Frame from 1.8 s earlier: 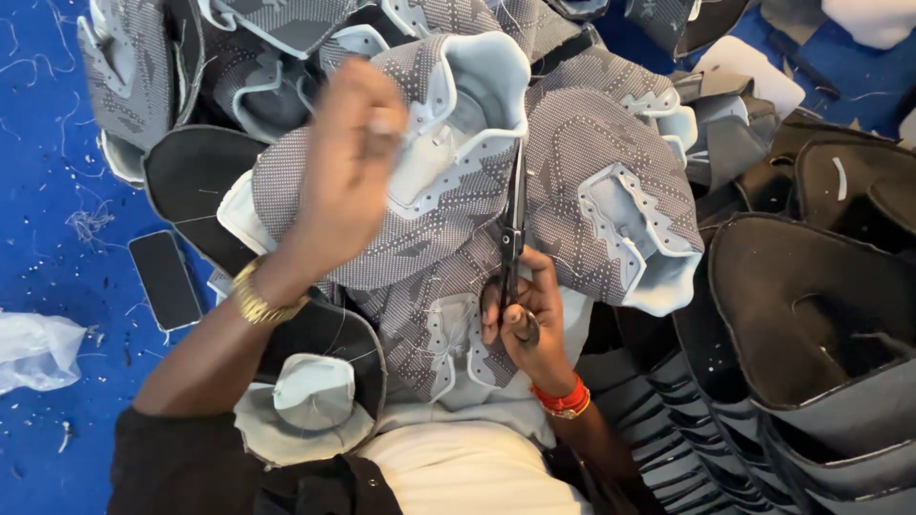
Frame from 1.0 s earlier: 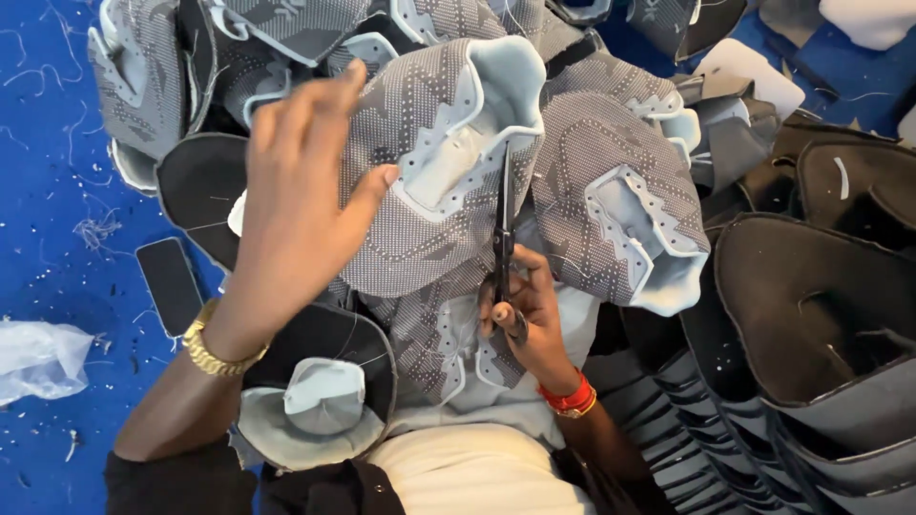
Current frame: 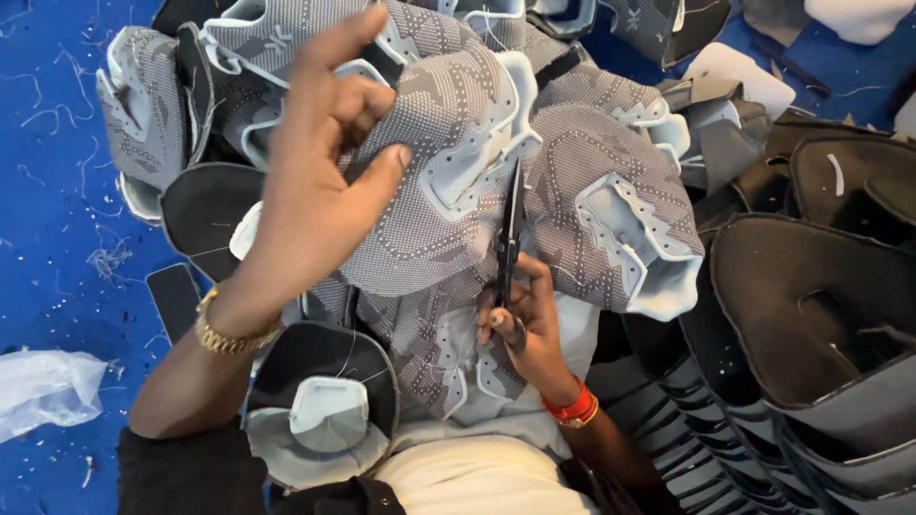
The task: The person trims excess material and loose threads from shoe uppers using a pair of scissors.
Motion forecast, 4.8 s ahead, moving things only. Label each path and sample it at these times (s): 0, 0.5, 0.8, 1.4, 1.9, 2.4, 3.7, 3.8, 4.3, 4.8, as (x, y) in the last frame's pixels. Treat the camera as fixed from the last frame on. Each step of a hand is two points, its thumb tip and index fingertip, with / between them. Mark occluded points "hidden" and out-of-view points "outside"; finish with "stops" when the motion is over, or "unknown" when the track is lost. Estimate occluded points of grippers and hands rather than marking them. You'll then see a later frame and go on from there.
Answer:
black-handled scissors: (507, 249) (523, 302) (490, 291) (459, 300) (447, 286) (444, 262) (492, 276) (494, 273) (487, 255) (477, 247)
grey knit shoe upper with light blue lining: (441, 169) (403, 173) (404, 187) (402, 179) (401, 178) (390, 182) (413, 169) stops
left hand: (407, 164)/(374, 42) (414, 273)/(443, 242) (422, 251)/(416, 201) (408, 190)/(391, 182) (397, 175)/(378, 177) (375, 172)/(361, 176) (483, 167)/(470, 155) (480, 161)/(472, 155) (478, 139)/(459, 130) (479, 144)/(463, 136)
right hand: (497, 312)/(510, 258) (490, 360)/(540, 314) (517, 371)/(503, 293) (505, 360)/(472, 309) (491, 341)/(461, 293) (495, 311)/(457, 270) (477, 343)/(499, 287) (475, 339)/(499, 283) (522, 311)/(494, 271) (512, 304)/(483, 263)

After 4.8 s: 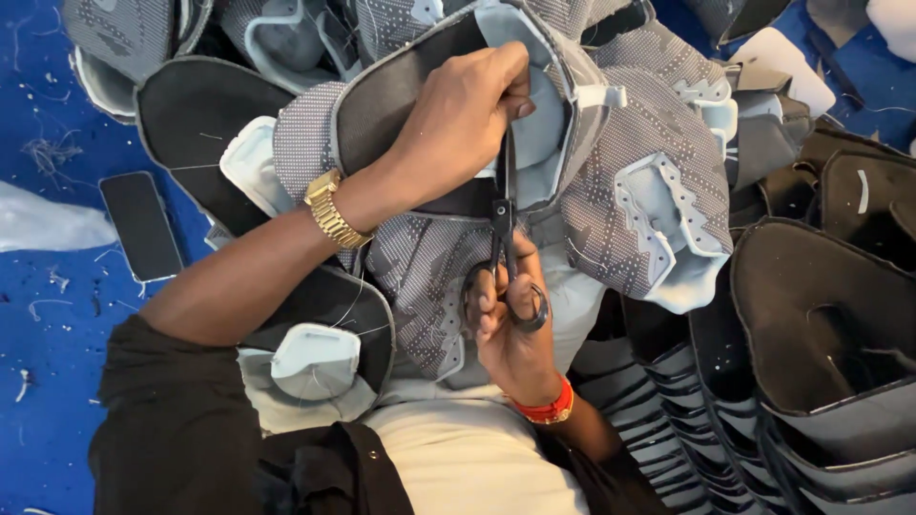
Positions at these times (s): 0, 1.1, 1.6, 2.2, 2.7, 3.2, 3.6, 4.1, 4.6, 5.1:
black-handled scissors: (502, 213) (516, 203) (510, 203) (519, 202) (510, 195) (529, 208) (512, 214) (506, 203) stops
grey knit shoe upper with light blue lining: (451, 114) (449, 107) (446, 112) (446, 110) (444, 109) (439, 109) (439, 109) (435, 114) (423, 136) (421, 142)
left hand: (526, 96)/(511, 83) (501, 97)/(511, 79) (497, 89)/(507, 72) (488, 93)/(501, 71) (490, 96)/(499, 72) (495, 110)/(500, 92) (476, 106)/(499, 77) (488, 95)/(496, 64) (471, 106)/(485, 92) (477, 108)/(478, 103)
right hand: (537, 282)/(503, 232) (556, 273)/(521, 225) (532, 266)/(510, 225) (558, 265)/(521, 224) (542, 259)/(511, 219) (538, 280)/(534, 227) (554, 279)/(525, 227) (556, 264)/(512, 227) (555, 265)/(510, 224) (553, 256)/(506, 225)

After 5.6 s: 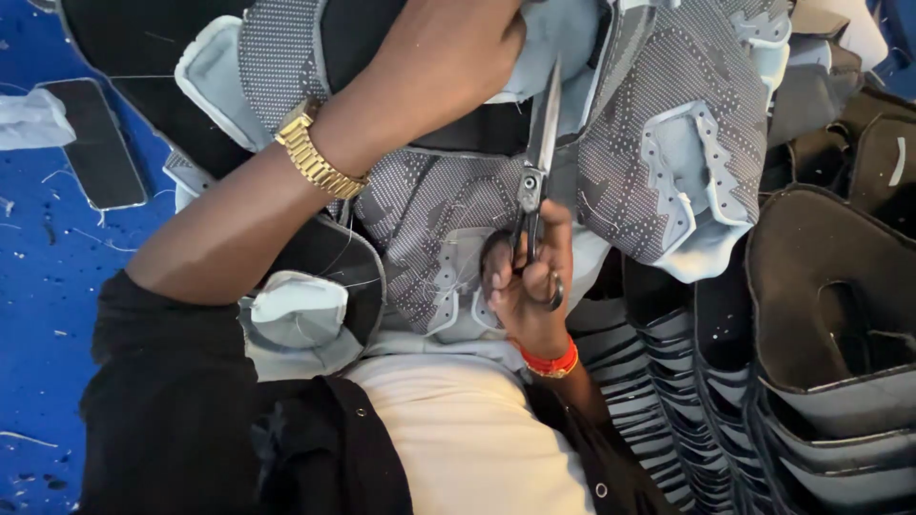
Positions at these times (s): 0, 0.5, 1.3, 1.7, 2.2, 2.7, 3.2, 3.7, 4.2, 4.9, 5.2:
black-handled scissors: (531, 185) (598, 178) (553, 188) (533, 197) (487, 234) (486, 225) (462, 238) (459, 244) (461, 235) (449, 230) (473, 232)
grey knit shoe upper with light blue lining: (441, 64) (518, 27) (491, 73) (489, 18) (445, 26) (446, 32) (445, 41) (441, 38) (447, 36) (448, 42) (444, 30)
left hand: (515, 24)/(509, 17) (562, 98)/(596, 31) (401, 108)/(457, 139) (434, 165)/(454, 84) (409, 151)/(426, 72) (383, 150)/(389, 121) (390, 150)/(407, 97) (352, 135)/(374, 108) (394, 137)/(392, 114) (377, 126)/(383, 127) (393, 111)/(365, 71)
right hand: (548, 273)/(538, 203) (561, 249)/(593, 199) (512, 248)/(547, 211) (549, 259)/(537, 204) (553, 313)/(475, 224) (536, 306)/(477, 217) (514, 308)/(457, 248) (505, 315)/(459, 247) (500, 306)/(455, 237) (486, 300)/(448, 235) (497, 307)/(466, 236)

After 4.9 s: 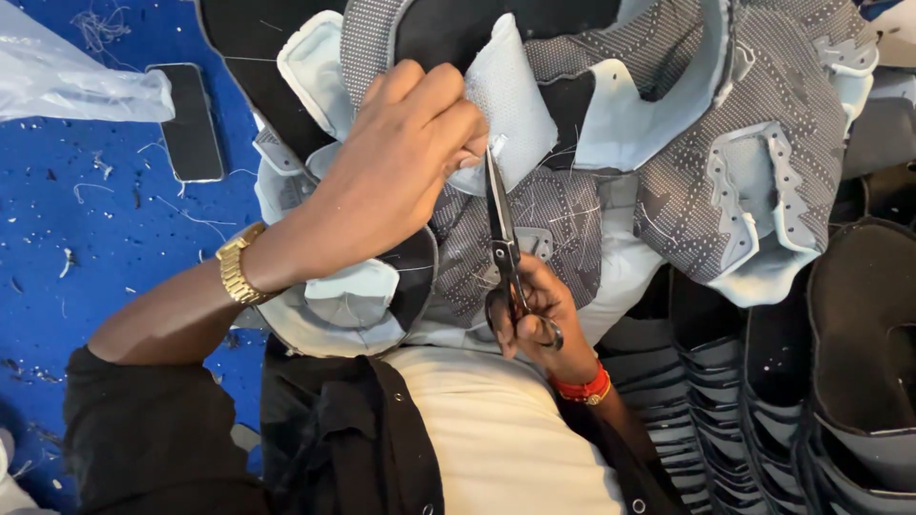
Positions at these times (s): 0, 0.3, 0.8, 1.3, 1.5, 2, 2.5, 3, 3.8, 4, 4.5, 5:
black-handled scissors: (504, 255) (528, 259) (534, 282) (536, 259) (528, 259) (561, 262) (555, 210) (553, 202) (590, 183) (586, 174) stops
grey knit shoe upper with light blue lining: (541, 79) (544, 70) (540, 65) (567, 67) (573, 69) (591, 40) outside outside outside outside outside outside
left hand: (457, 151)/(465, 153) (480, 141)/(460, 102) (492, 173)/(449, 6) (507, 165)/(427, 34) (519, 175)/(444, 24) (529, 123)/(539, 40) (495, 121)/(497, 26) (493, 120)/(501, 9) outside (587, 6)/outside outside outside
right hand: (535, 329)/(501, 258) (546, 338)/(519, 261) (589, 357)/(528, 269) (565, 351)/(513, 257) (580, 346)/(510, 258) (521, 343)/(571, 246) (535, 266)/(571, 205) (519, 258)/(565, 200) (538, 227)/(604, 176) (536, 221)/(599, 170) stops

